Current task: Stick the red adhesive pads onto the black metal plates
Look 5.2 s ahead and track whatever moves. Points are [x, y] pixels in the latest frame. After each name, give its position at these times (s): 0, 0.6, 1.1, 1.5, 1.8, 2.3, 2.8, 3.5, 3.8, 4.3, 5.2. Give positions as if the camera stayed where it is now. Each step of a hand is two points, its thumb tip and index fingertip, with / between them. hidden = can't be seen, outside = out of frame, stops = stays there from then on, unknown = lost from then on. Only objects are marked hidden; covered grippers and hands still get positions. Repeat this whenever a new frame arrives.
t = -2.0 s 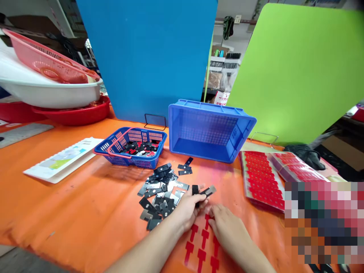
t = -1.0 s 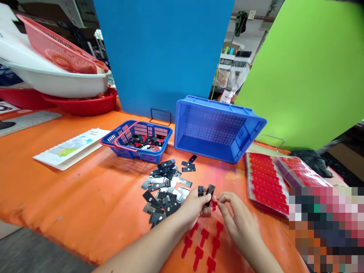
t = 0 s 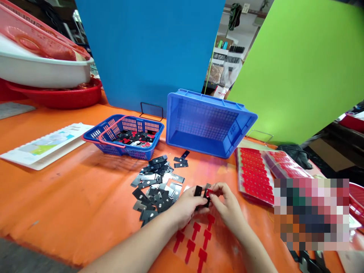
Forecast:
left hand: [209, 201]/[210, 191] [209, 201]/[209, 192] [209, 201]/[210, 190] [209, 201]/[209, 189] [209, 201]/[209, 189] [208, 200]/[210, 191] [208, 202]/[211, 193] [210, 194]/[211, 190] [212, 197]/[213, 192] [214, 197]/[215, 193] [214, 199]/[215, 195]
right hand: [213, 194]/[213, 193] [213, 193]/[212, 191] [212, 193]/[212, 192] [212, 193]/[211, 192] [212, 194]/[211, 193] [213, 196]/[211, 195] [211, 196]/[210, 195] [210, 195]/[208, 193] [214, 189]/[213, 191] [214, 188]/[213, 189] [214, 185]/[211, 192]

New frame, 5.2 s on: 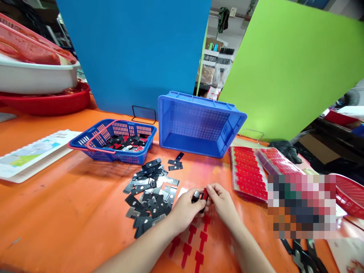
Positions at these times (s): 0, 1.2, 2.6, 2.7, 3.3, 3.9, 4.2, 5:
pair of black metal plates: [200, 198] [171, 184] [196, 194] [196, 193] [195, 195] [199, 198] stops
red T-shaped adhesive pad: [206, 223] [206, 223] [206, 223] [208, 206] [213, 192] [204, 195] stops
left hand: [208, 201]/[209, 196] [180, 180]/[180, 182] [199, 190]/[202, 193] [199, 190]/[203, 192] [201, 190]/[204, 195] [206, 206]/[208, 197] stops
right hand: [208, 187]/[206, 193] [185, 177]/[186, 183] [212, 208]/[209, 207] [212, 205]/[210, 205] [218, 192]/[219, 189] [207, 196]/[208, 194] stops

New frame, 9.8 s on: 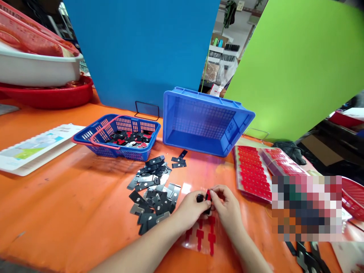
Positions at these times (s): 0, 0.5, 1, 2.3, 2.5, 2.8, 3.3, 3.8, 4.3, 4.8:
black metal plate: hidden hidden hidden hidden hidden [166, 175] [205, 187] [201, 186] [203, 190] [210, 200]
red T-shaped adhesive pad: [201, 224] [201, 224] [201, 224] [201, 224] [201, 224] [201, 224] [201, 224] [201, 224] [205, 210] [216, 197]
clear backing sheet with red pads: [202, 221] [202, 221] [202, 221] [205, 216] [205, 214] [202, 214] [202, 214] [202, 214] [202, 217] [203, 223]
left hand: [214, 201]/[214, 202] [213, 201]/[213, 202] [213, 203]/[214, 204] [161, 168]/[165, 159] [160, 172]/[165, 164] [165, 176]/[169, 175] [206, 191]/[208, 192] [202, 192]/[203, 189] [203, 197]/[206, 190] [214, 208]/[215, 193]
right hand: [213, 192]/[212, 192] [214, 192]/[212, 193] [213, 188]/[210, 196] [215, 210]/[212, 193] [216, 202]/[212, 193] [206, 217]/[207, 216] [208, 220]/[207, 217] [208, 218]/[207, 221] [214, 209]/[211, 211] [218, 197]/[220, 196]

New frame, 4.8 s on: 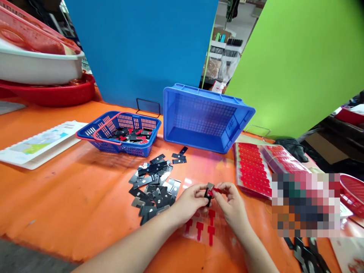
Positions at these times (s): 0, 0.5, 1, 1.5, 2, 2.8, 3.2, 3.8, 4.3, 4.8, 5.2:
black metal plate: [209, 194] [208, 195] [208, 196] [207, 196] [207, 196] [207, 196] [206, 195] [208, 198] [208, 200] [179, 166] [175, 185]
red T-shaped adhesive pad: [214, 192] [211, 193] [211, 193] [210, 194] [210, 194] [210, 194] [207, 193] [209, 192] [210, 191] [180, 164] [176, 185]
left hand: [212, 202]/[214, 188] [211, 203]/[215, 189] [210, 203]/[215, 190] [210, 203]/[215, 190] [209, 203]/[215, 190] [210, 204]/[214, 191] [211, 196]/[212, 192] [212, 198]/[214, 192] [211, 198]/[212, 194] [187, 172]/[187, 169] [179, 195]/[177, 185]
right hand: [216, 192]/[218, 190] [214, 194]/[214, 192] [214, 195]/[213, 193] [213, 195]/[213, 193] [212, 195]/[212, 193] [214, 197]/[211, 193] [212, 196]/[210, 194] [214, 189]/[213, 191] [210, 190]/[214, 182] [215, 189]/[212, 192] [218, 200]/[214, 199]

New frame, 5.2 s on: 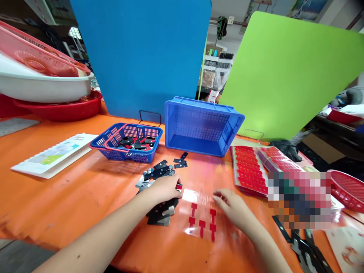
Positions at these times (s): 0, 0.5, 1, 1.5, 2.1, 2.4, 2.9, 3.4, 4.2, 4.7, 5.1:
black metal plate: [179, 187] [184, 178] [197, 181] [198, 189] stops
black metal plate: hidden [177, 166] [206, 180] [206, 189] stops
red T-shaped adhesive pad: [213, 215] [213, 215] [210, 216] [211, 216] [215, 182] [210, 185] stops
clear backing sheet with red pads: [203, 210] [203, 210] [203, 210] [202, 213] [200, 218] stops
left hand: [182, 196]/[180, 187] [184, 167]/[182, 172] [204, 183]/[205, 183] [206, 194]/[206, 192] stops
right hand: [217, 197]/[214, 198] [216, 217]/[216, 217] [213, 216]/[213, 217] [216, 217]/[212, 216] [215, 186]/[217, 183] [211, 189]/[212, 186] stops

